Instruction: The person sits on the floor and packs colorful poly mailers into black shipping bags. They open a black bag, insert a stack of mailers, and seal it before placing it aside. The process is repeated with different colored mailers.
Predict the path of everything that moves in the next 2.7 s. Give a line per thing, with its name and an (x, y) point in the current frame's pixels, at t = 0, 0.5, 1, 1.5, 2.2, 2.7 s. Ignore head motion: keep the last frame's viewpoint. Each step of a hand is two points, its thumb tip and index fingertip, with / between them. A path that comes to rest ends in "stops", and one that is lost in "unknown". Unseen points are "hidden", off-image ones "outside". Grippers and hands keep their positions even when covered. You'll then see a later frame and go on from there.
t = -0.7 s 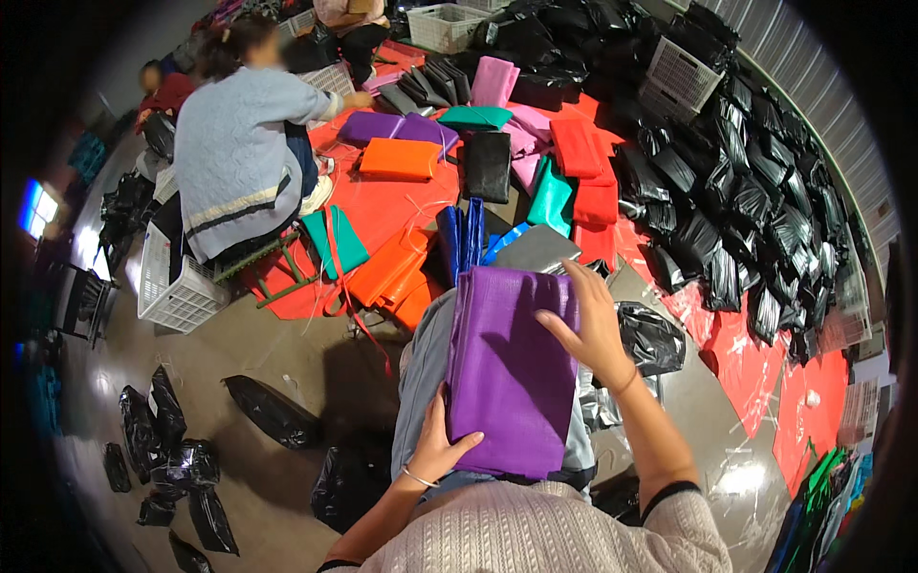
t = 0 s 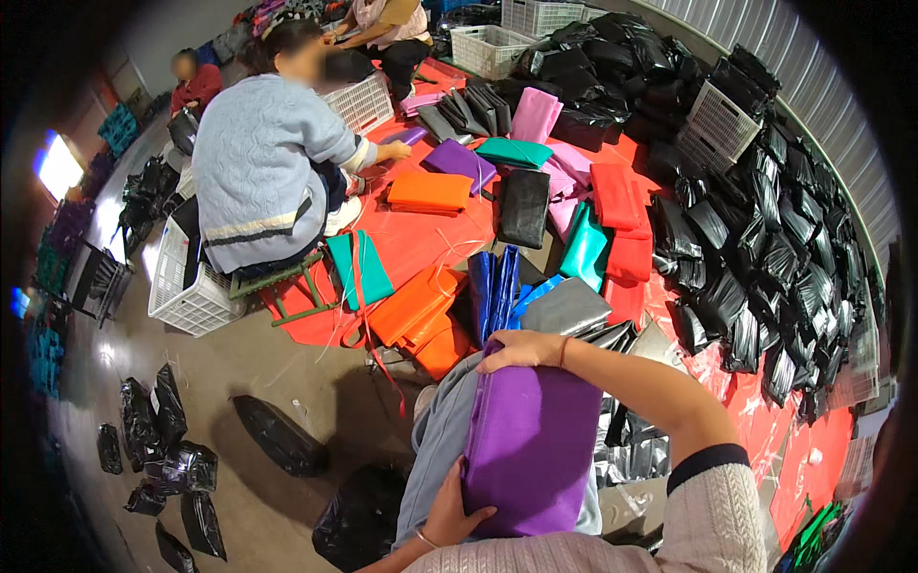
stack of folded purple mailers: (532, 447) (528, 438) (528, 438) (528, 438) (473, 464) (474, 429)
folded purple mailer bundle: (406, 138) (515, 253) (514, 303) (571, 249) (531, 498) (551, 473)
left hand: (495, 508)/(460, 456) (426, 381)/(409, 358) (470, 309)/(437, 318) (542, 258)/(533, 227) (540, 426)/(502, 354) (385, 247)/(442, 240)
right hand: (477, 368)/(490, 355) (547, 254)/(552, 255) (545, 330)/(564, 306) (572, 281)/(592, 255) (599, 429)/(612, 407) (566, 449)/(602, 408)

